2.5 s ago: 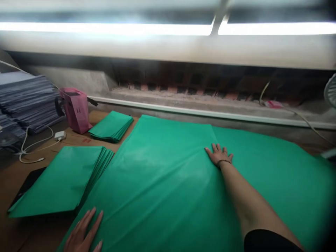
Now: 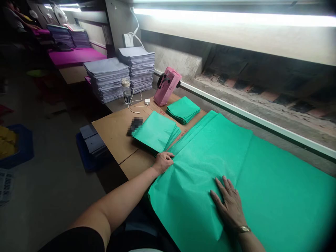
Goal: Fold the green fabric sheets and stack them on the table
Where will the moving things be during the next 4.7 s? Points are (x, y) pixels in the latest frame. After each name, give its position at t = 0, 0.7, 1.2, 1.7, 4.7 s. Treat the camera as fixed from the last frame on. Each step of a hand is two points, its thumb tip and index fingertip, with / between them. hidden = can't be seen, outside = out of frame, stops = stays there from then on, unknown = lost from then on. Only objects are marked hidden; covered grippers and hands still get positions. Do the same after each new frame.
green fabric sheet: (202, 178) (202, 171) (207, 174) (203, 176) (216, 192)
left hand: (171, 162)/(172, 164) (173, 160)/(173, 163) (179, 157)/(181, 163) (185, 247)/(195, 244) (196, 189)/(198, 173)
right hand: (213, 193)/(216, 180) (221, 160)/(228, 152) unknown

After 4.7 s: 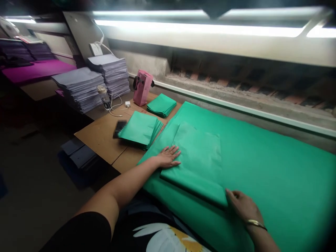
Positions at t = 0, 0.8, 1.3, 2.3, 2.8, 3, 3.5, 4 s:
left hand: (180, 164)/(180, 153) (166, 188)/(174, 173) (171, 154)/(177, 151) (177, 154)/(169, 155) (172, 154)/(169, 156) (184, 144)/(184, 140) (189, 151)/(192, 144) (186, 148)/(189, 142)
right hand: (224, 187)/(225, 195) (211, 171)/(215, 163) (212, 138)/(218, 135) (223, 181)/(222, 184) (221, 182)/(225, 192) (221, 184)/(224, 193) (219, 180)/(223, 176) (213, 162)/(224, 160)

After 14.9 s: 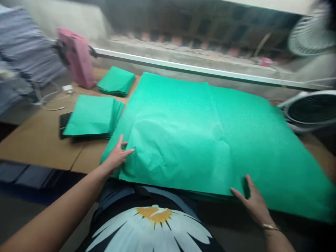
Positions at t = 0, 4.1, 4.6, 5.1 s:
green fabric sheet: (173, 137) (173, 128) (168, 131) (167, 130)
left hand: (136, 148)/(122, 135) (139, 148)/(139, 135) (127, 182)/(129, 158) (138, 146)/(135, 135)
right hand: (236, 189)/(250, 176) (215, 137)/(223, 130) unknown

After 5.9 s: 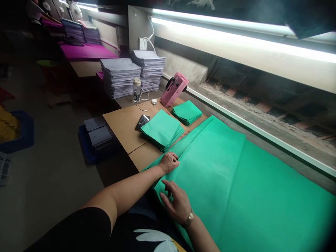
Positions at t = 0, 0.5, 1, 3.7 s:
green fabric sheet: (202, 175) (200, 176) (200, 172) (230, 183)
left hand: (178, 162)/(178, 165) (176, 162)/(177, 165) (176, 159)/(181, 150) (207, 186)/(208, 173)
right hand: (165, 193)/(163, 183) (211, 193)/(214, 179) (222, 162)/(228, 157) (261, 229)/(256, 236)

